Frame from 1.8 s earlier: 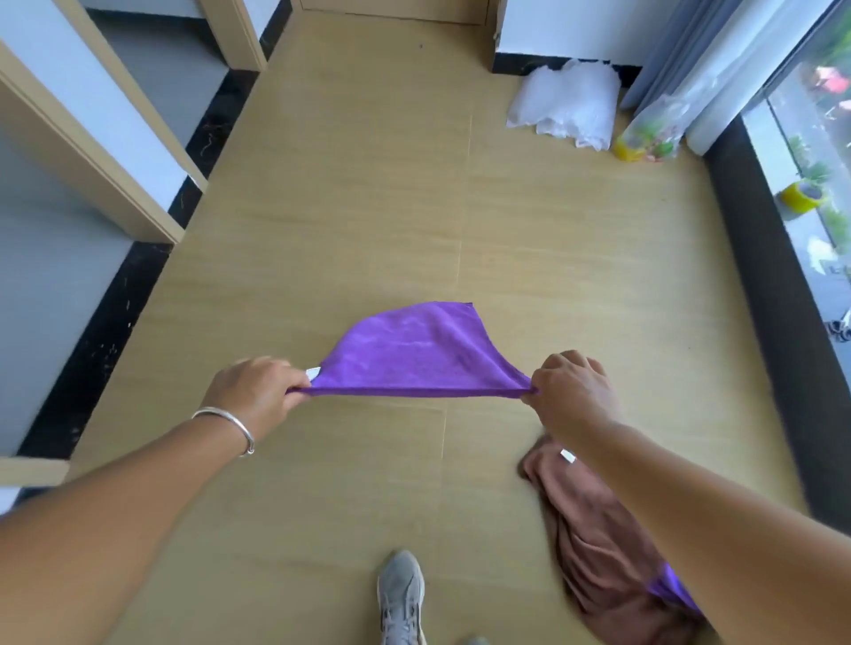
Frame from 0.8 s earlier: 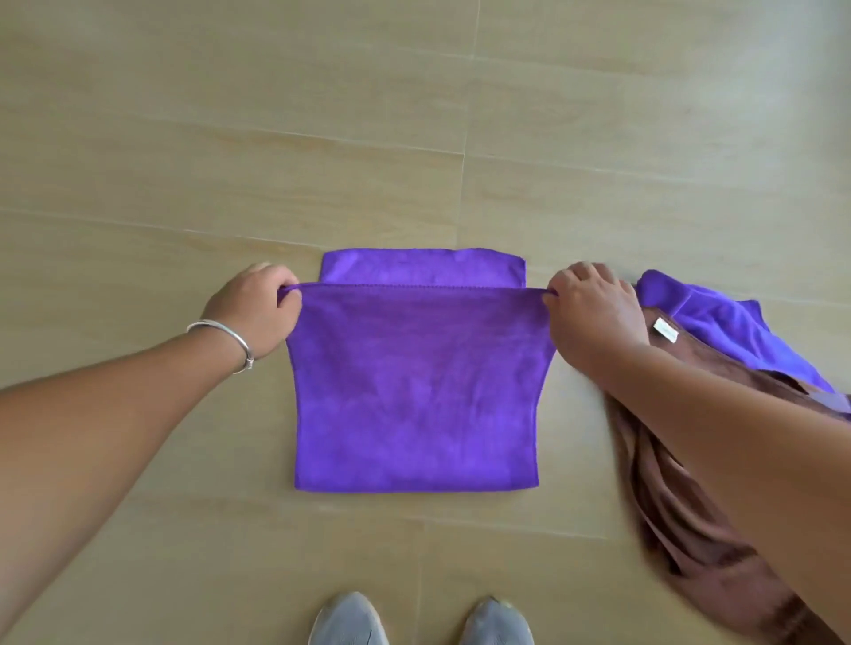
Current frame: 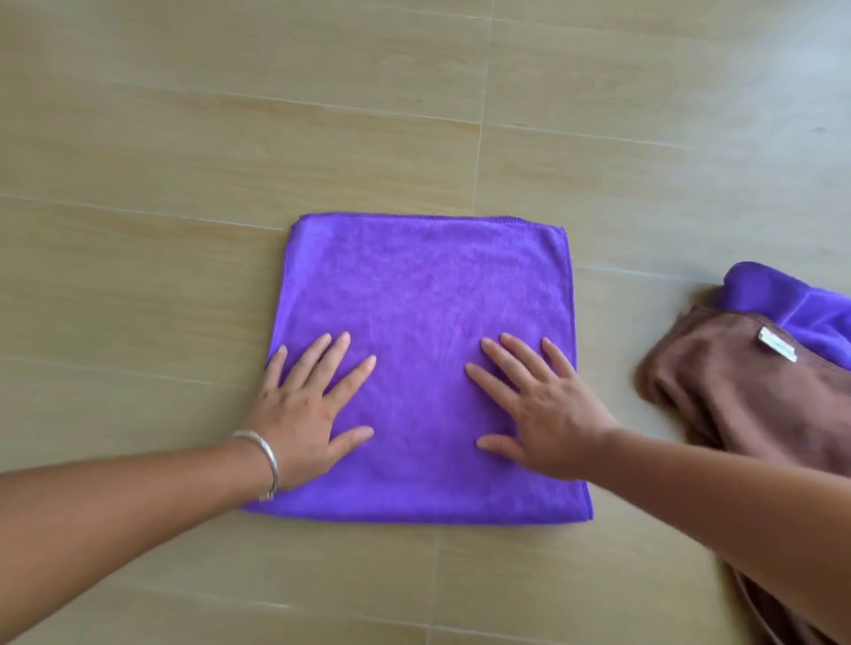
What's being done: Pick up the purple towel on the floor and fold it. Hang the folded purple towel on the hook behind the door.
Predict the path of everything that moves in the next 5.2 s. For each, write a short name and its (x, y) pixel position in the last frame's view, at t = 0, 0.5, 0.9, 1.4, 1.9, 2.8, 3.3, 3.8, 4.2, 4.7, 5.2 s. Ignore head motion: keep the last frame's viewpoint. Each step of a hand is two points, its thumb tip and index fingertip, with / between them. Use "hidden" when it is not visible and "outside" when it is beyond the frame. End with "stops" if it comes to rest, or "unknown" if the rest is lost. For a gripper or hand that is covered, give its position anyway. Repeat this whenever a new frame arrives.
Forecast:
purple towel: (425, 366) (419, 299) (417, 292) (497, 334) hidden hidden hidden hidden hidden hidden hidden
left hand: (367, 428)/(366, 357) (361, 441)/(368, 375) (317, 414)/(331, 384) unknown
right hand: (480, 441)/(478, 371) (492, 444)/(486, 378) (534, 423)/(516, 377) unknown

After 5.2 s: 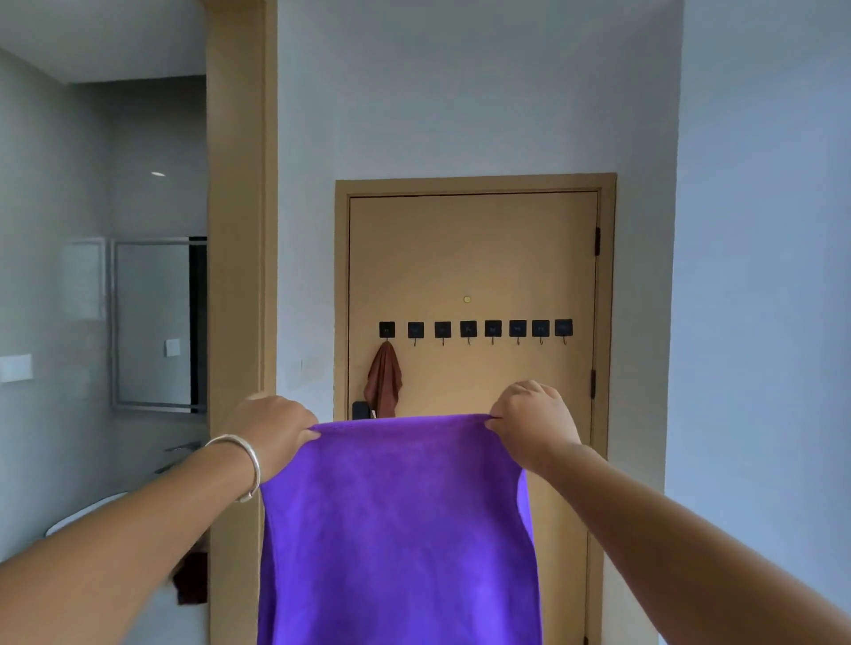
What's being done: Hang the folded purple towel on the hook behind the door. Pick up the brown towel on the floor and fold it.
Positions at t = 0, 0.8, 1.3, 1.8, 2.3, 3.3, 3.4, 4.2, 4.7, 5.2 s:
purple towel: (402, 535) (391, 419) (391, 400) (408, 372) (410, 369) (410, 378) (409, 377) (409, 377) hidden hidden
left hand: (320, 419)/(294, 444) (355, 359)/(346, 368) (362, 351)/(356, 359) (377, 339)/(389, 335) (392, 335)/(404, 329) (392, 376)/(402, 361) (391, 366)/(402, 354) (484, 342)/(488, 323) (550, 370)/(563, 344) (592, 432)/(625, 384)
right hand: (485, 413)/(490, 421) (444, 361)/(449, 369) (435, 352)/(439, 358) (444, 335)/(440, 335) (432, 335)/(425, 331) (426, 351)/(422, 353) (428, 343)/(424, 343) (501, 345)/(508, 335) (558, 378)/(575, 363) (579, 449)/(608, 424)

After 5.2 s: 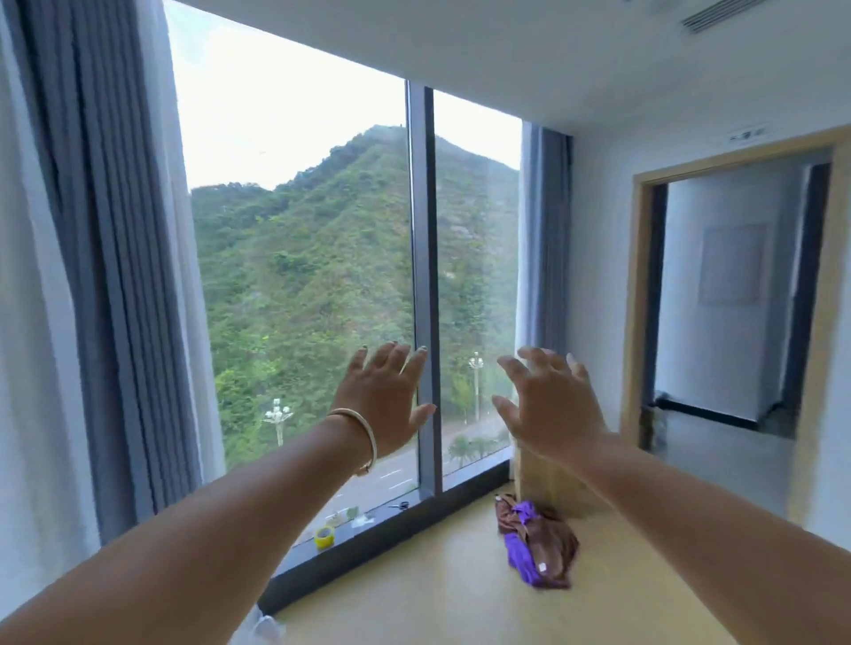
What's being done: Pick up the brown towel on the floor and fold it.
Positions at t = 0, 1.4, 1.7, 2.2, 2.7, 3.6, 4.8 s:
left hand: (436, 398)/(424, 339) outside outside outside (844, 335)/(837, 315) (626, 337)/(614, 325) (567, 501)/(556, 506)
right hand: (493, 397)/(500, 357) outside outside outside outside (647, 329)/(642, 322) (569, 484)/(563, 482)

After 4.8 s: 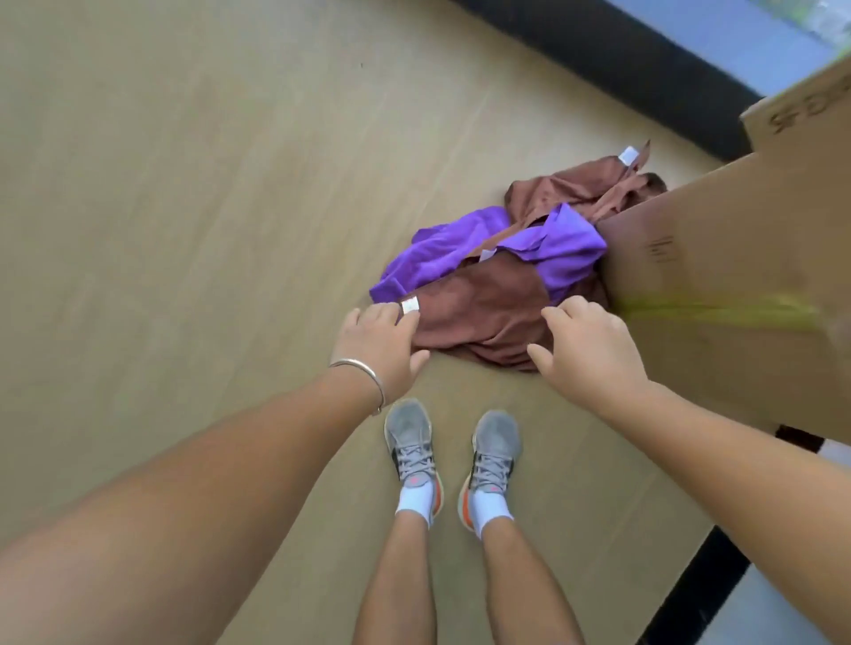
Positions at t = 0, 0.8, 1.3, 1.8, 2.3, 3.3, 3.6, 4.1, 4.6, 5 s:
brown towel: (481, 311) (469, 330) (460, 333) (173, 231) outside (259, 359) (258, 352) (242, 411) (163, 578) outside
left hand: (427, 346)/(413, 309) (427, 324)/(415, 309) (398, 327)/(384, 324) outside outside (245, 441)/(234, 428) (223, 425)/(223, 420) (270, 515)/(257, 515) outside outside
right hand: (530, 346)/(550, 321) (476, 299)/(471, 272) (464, 299)/(469, 284) (121, 172)/(156, 174) (122, 299)/(126, 296) (331, 402)/(328, 392) (329, 396)/(324, 381) (342, 392)/(336, 392) (211, 445)/(186, 461) outside

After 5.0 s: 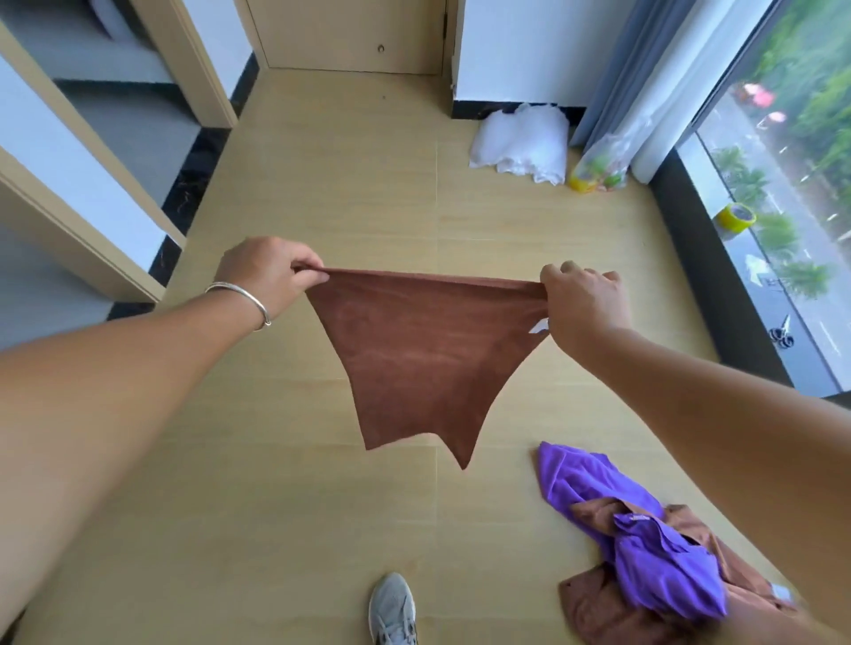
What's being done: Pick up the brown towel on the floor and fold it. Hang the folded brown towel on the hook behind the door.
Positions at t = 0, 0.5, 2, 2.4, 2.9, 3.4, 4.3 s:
brown towel: (423, 352) (448, 507) (441, 523) (437, 464) (437, 482) (440, 505) (431, 495)
left hand: (328, 276)/(321, 273) (319, 586)/(320, 581) (409, 552)/(409, 519) (406, 491)/(405, 464) (380, 547)/(383, 535) (375, 564)/(382, 561) (180, 420)/(196, 421)
right hand: (559, 311)/(552, 290) (594, 601)/(579, 592) (460, 553)/(463, 521) (455, 493)/(460, 467) (488, 548)/(483, 534) (498, 583)/(490, 569) (685, 410)/(672, 419)

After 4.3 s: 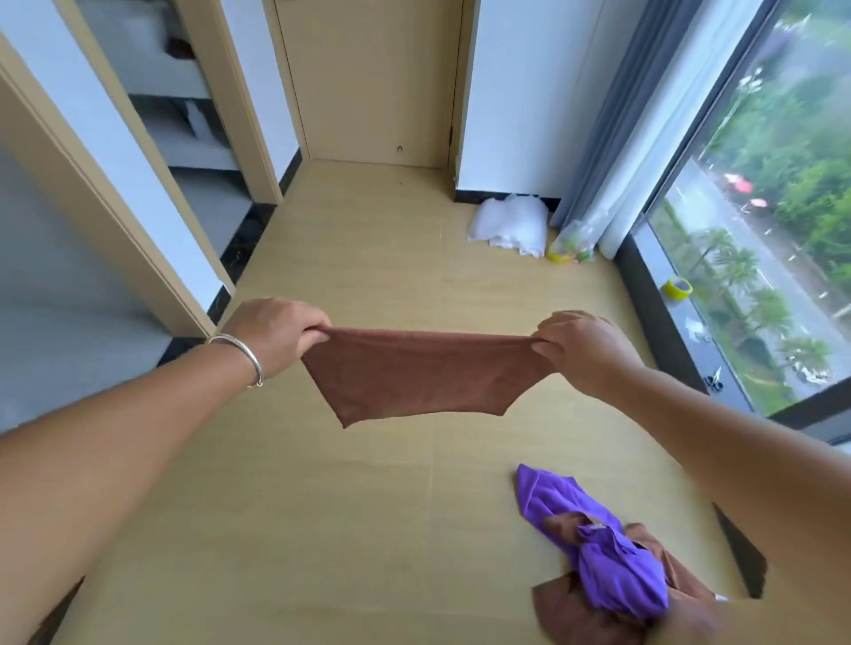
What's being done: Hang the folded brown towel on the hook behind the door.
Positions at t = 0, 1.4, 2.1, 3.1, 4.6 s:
brown towel: (425, 372) outside outside outside outside
left hand: (324, 329)/(326, 334) outside outside outside outside
right hand: (538, 339)/(539, 348) outside outside outside outside

